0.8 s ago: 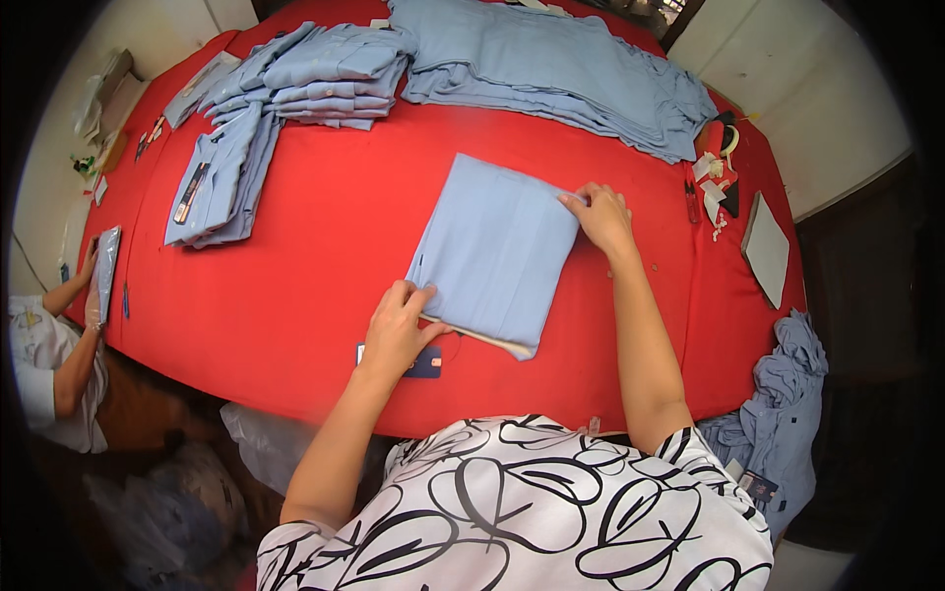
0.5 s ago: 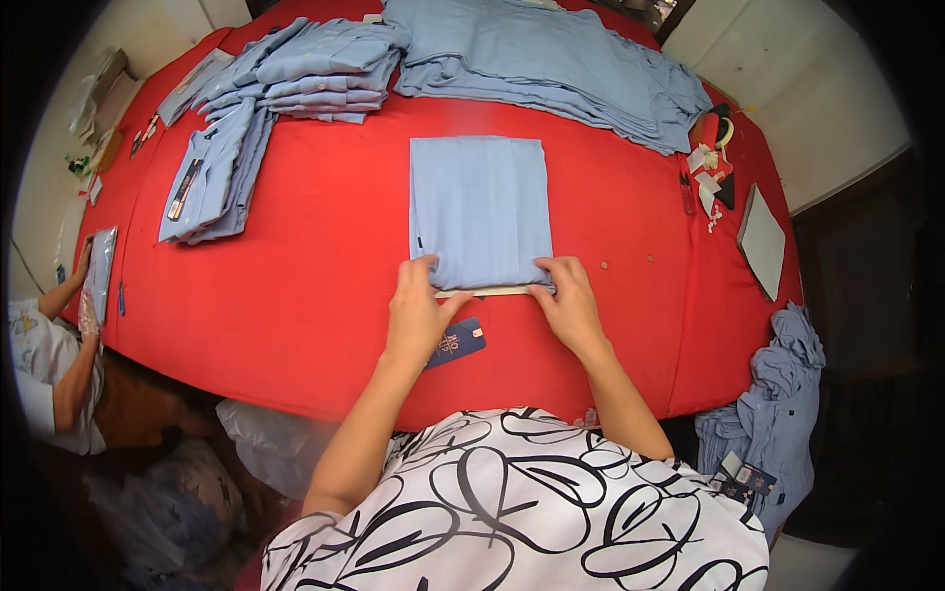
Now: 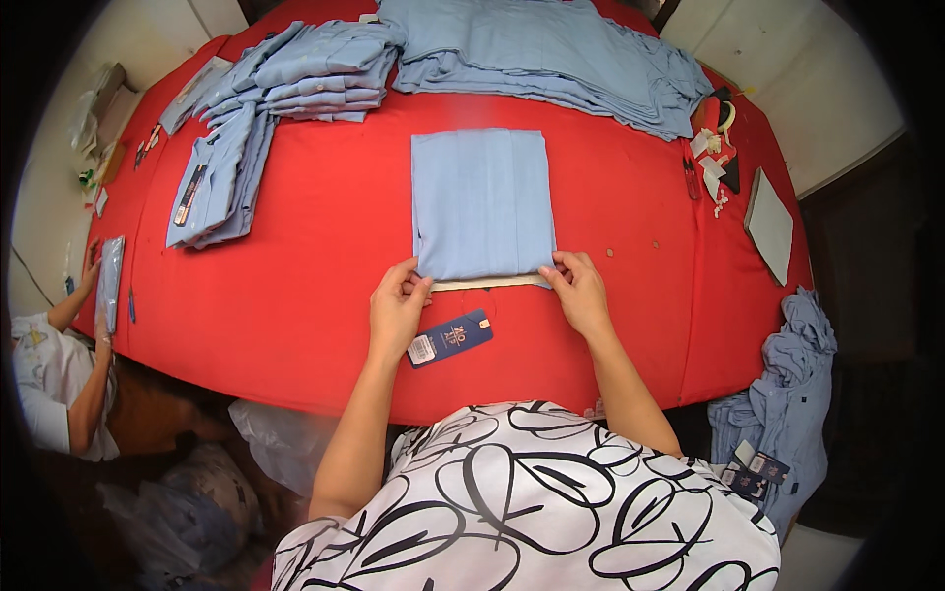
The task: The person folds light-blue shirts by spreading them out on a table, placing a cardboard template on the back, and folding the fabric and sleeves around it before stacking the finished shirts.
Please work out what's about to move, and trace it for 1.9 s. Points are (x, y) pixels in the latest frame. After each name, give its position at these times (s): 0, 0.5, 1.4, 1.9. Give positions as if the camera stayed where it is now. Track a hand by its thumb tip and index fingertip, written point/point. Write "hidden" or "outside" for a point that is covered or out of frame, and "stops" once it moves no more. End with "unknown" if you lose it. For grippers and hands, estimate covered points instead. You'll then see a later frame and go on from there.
folded light-blue shirt with hang tag: (481, 207) (483, 207) (502, 221) (466, 280)
left hand: (427, 276)/(422, 278) (430, 272)/(419, 282) (395, 265)/(409, 236) (400, 200)/(398, 194)
right hand: (548, 267)/(556, 263) (548, 266)/(563, 273) (621, 248)/(615, 216) (533, 196)/(538, 186)

